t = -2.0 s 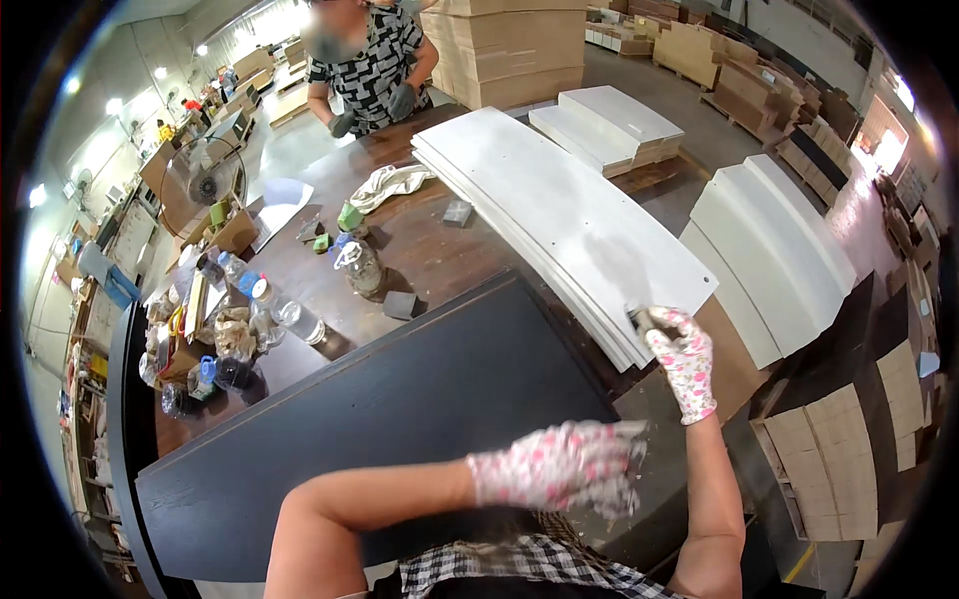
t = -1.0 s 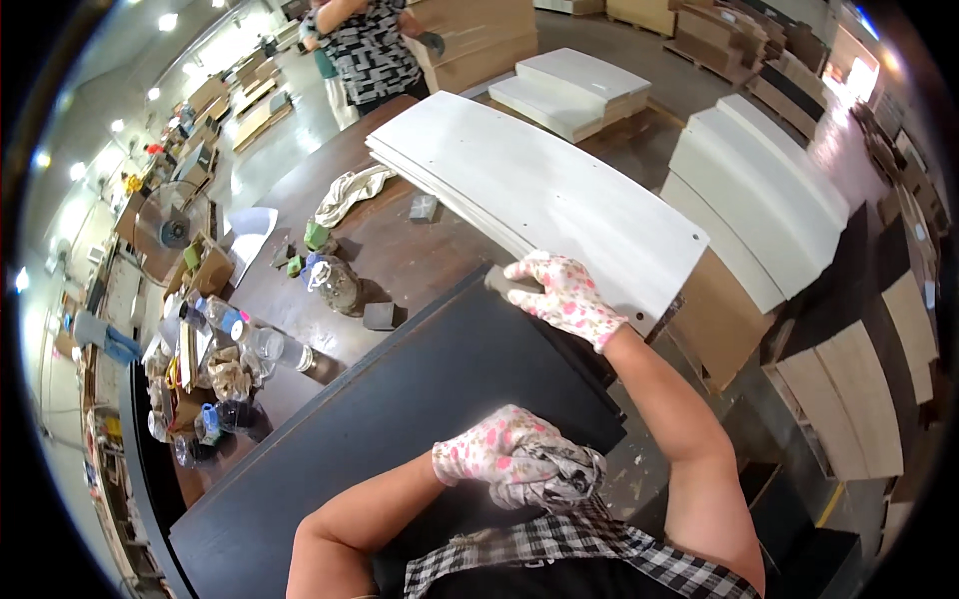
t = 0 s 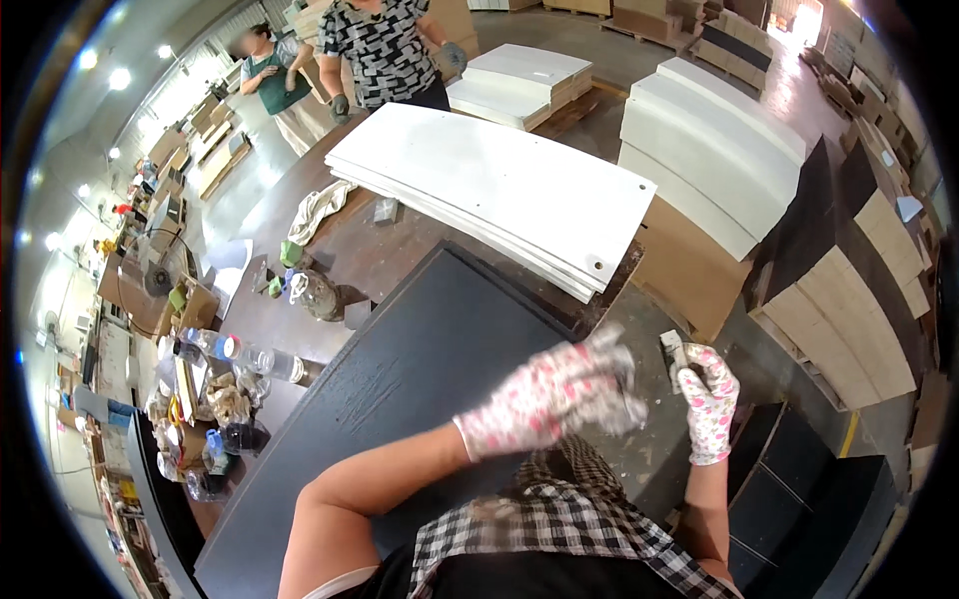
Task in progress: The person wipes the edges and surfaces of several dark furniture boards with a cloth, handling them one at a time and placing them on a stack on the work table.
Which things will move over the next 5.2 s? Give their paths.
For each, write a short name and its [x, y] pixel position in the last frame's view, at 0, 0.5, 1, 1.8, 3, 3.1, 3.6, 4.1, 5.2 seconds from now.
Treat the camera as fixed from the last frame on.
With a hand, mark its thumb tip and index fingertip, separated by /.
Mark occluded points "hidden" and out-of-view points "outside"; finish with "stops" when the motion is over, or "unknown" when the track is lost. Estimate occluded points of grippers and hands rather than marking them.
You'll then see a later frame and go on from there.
crumpled grey cloth: [611, 392] [386, 388] [332, 479] outside outside outside outside outside outside
small sanding block: [674, 353] [552, 433] [492, 491] [404, 574] outside outside outside outside [465, 513]
left hand: [598, 402]/[624, 380] [361, 389]/[373, 367] [307, 478]/[324, 459] outside outside outside outside outside outside
right hand: [678, 374]/[685, 355] [554, 459]/[563, 441] [500, 516]/[507, 505] [426, 584]/[425, 578] outside outside outside outside [471, 519]/[470, 515]

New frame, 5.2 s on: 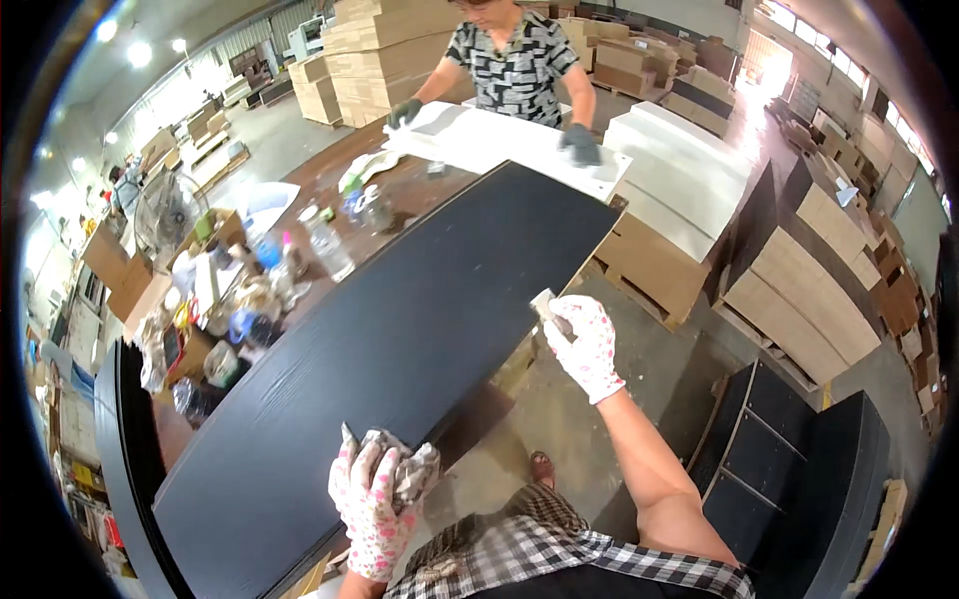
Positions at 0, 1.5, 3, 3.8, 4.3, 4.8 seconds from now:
crumpled grey cloth: [402, 464] [363, 505] [202, 555] [120, 340] [123, 354] [123, 356]
small sanding block: [547, 308] [485, 218] [183, 213] [198, 139] [283, 177] [301, 170]
long dark furniture board: [382, 337] [314, 414] [257, 469] [283, 290] [284, 280] [279, 283]
left hand: [411, 489]/[392, 451] [377, 519]/[348, 492] [207, 568]/[189, 536] [134, 355]/[120, 348] stops
right hand: [549, 322]/[553, 304] [494, 221]/[478, 190] [196, 213]/[176, 160] [205, 161]/[215, 101] [291, 192]/[280, 160] [317, 178]/[303, 145]

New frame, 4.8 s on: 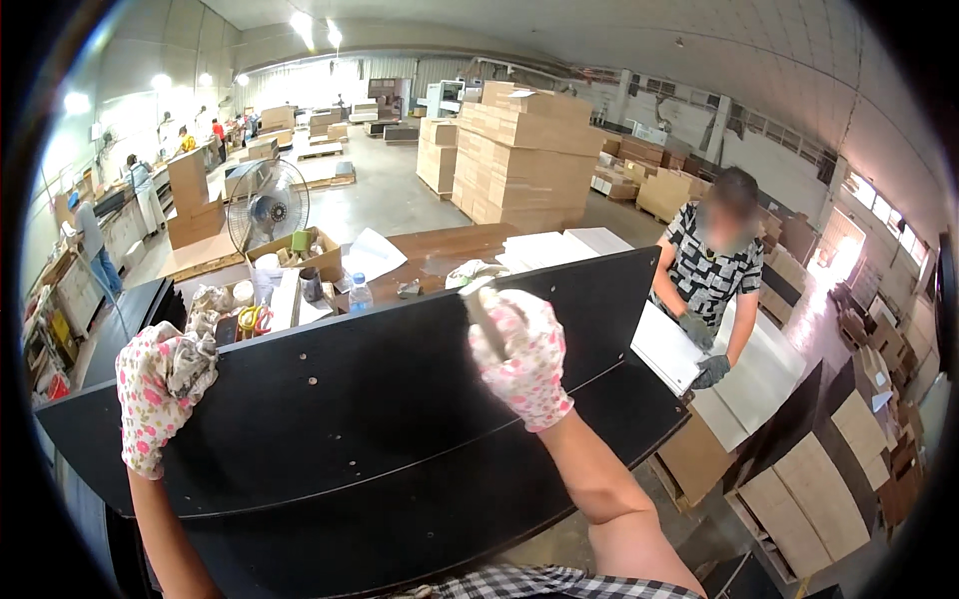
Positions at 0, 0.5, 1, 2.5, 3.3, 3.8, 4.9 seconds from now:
crumpled grey cloth: [189, 364] [182, 371] [338, 358] hidden hidden hidden hidden
small sanding block: [479, 310] [658, 256] [640, 223] [497, 238] [428, 523] [384, 552] [104, 526]
long dark furniture board: [393, 386] [416, 383] [428, 385] [309, 405] [324, 422] [250, 480] [113, 528]
left hand: [202, 374]/[189, 355] [200, 381]/[182, 358] [342, 379]/[348, 329] unknown
right hand: [488, 323]/[495, 290] [650, 258]/[657, 244] [642, 226]/[660, 198] [506, 228]/[518, 190] [446, 527]/[426, 512] [390, 560]/[380, 526] [100, 529]/[103, 520]

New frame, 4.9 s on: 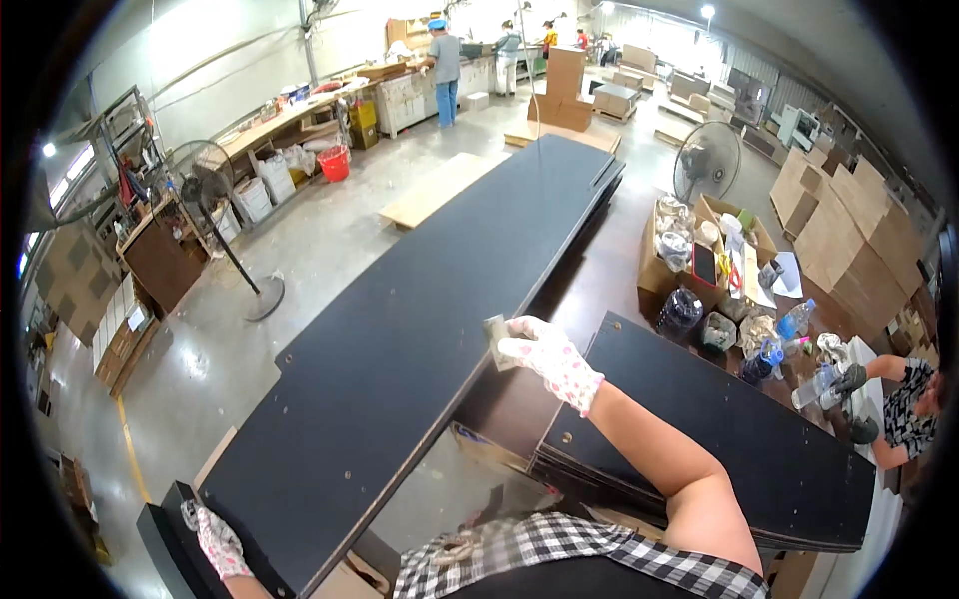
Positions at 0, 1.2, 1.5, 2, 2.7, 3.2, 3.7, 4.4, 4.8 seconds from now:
crumpled grey cloth: [192, 515] [274, 380] [292, 277] [354, 267] [439, 360] [581, 459] [615, 460] [617, 421] [614, 412]
small sanding block: [499, 341] [559, 292] [634, 317] [677, 352] [668, 349] [635, 321] [606, 310] [661, 327] [715, 355]
long dark furniture board: [427, 322] [443, 287] [450, 258] stops
left hand: [195, 508]/[205, 519] [276, 365]/[266, 362] [314, 289]/[309, 269] [355, 282]/[364, 268] [448, 377]/[454, 362] [575, 490]/[599, 445] [620, 478]/[634, 452] [625, 433]/[635, 417] [617, 429]/[627, 404]
right hand: [496, 344]/[492, 331] [564, 297]/[561, 284] [642, 321]/[638, 300] [682, 360]/[684, 336] [676, 358]/[672, 337] [637, 324]/[640, 309] [612, 317]/[610, 301] [659, 338]/[658, 324] [703, 357]/[702, 352]

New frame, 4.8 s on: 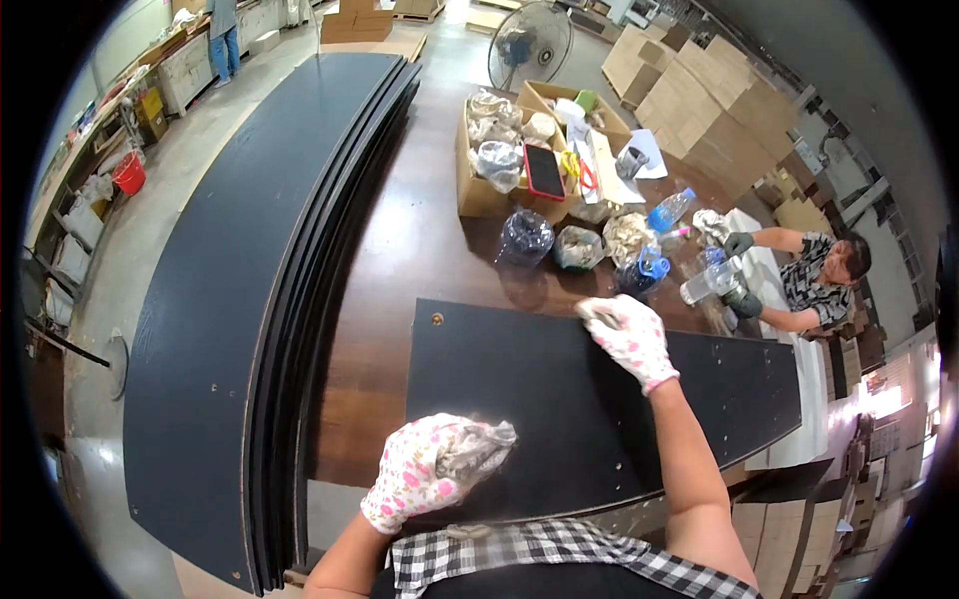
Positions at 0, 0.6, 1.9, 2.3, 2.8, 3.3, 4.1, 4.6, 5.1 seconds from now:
crumpled grey cloth: [474, 449] [473, 448] [475, 436] [665, 410] [727, 409] [738, 403] [762, 390] [750, 397] [747, 393]
small sanding block: [590, 313] [519, 306] [712, 332] [740, 337] [776, 340] [778, 340] [796, 345] [771, 343] [785, 340]
left hand: [485, 470]/[488, 434] [481, 466]/[481, 434] [493, 450]/[489, 420] [673, 425]/[671, 412] [721, 427]/[733, 402] [742, 417]/[742, 402] [768, 396]/[759, 386] [757, 405]/[746, 394] [755, 402]/[741, 387]
right hand: [574, 320]/[570, 311] [524, 324]/[521, 309] [701, 330]/[698, 338] [739, 343]/[736, 340] [777, 336]/[773, 340] [778, 343]/[775, 345] [794, 347]/[794, 348] [778, 346]/[773, 338] [792, 348]/[788, 338]

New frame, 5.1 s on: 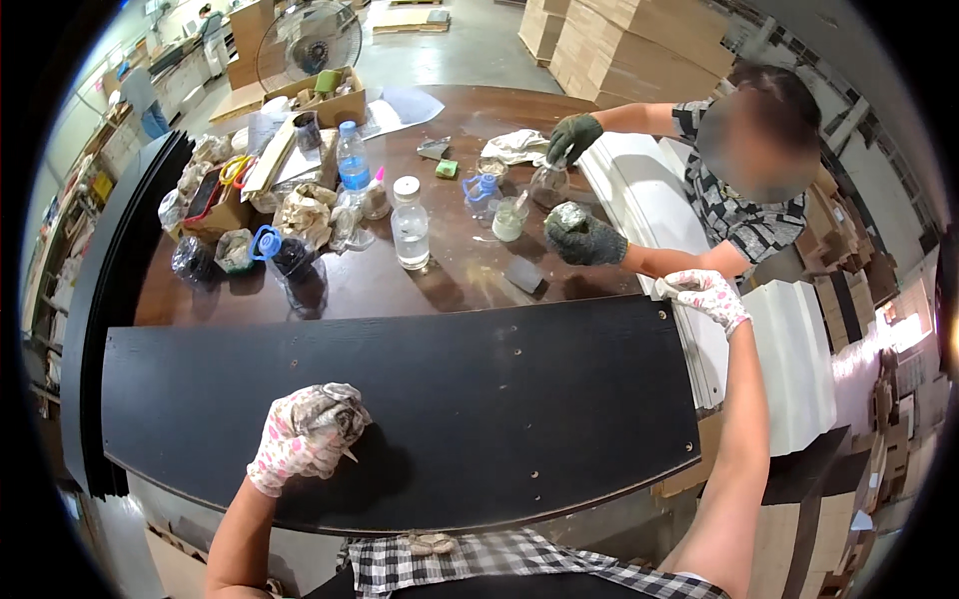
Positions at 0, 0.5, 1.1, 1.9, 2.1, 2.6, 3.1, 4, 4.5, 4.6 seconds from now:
crumpled grey cloth: [333, 415] [186, 404] [131, 419] [144, 393] [213, 378] [375, 324] [648, 298] [120, 303] [210, 346] [302, 361]
small sanding block: [664, 291] [487, 304] [130, 319] [366, 309] [497, 304] [685, 283] [700, 449] [392, 442] [460, 502] [523, 523]
left hand: [343, 434]/[351, 402] [190, 414]/[202, 391] [135, 427]/[135, 404] [146, 398]/[149, 371] [213, 403]/[214, 349] [386, 349]/[385, 298] [641, 314]/[634, 300] [125, 313]/[125, 309] [219, 356]/[224, 338] [309, 383]/[321, 363]
right hand: [680, 302]/[672, 285] [503, 314]/[493, 297] [133, 324]/[133, 320] [373, 319]/[370, 303] [509, 314]/[502, 297] [689, 295]/[684, 281] [701, 464]/[708, 446] [408, 474]/[407, 441] [458, 536]/[480, 509] [517, 556]/[543, 533]

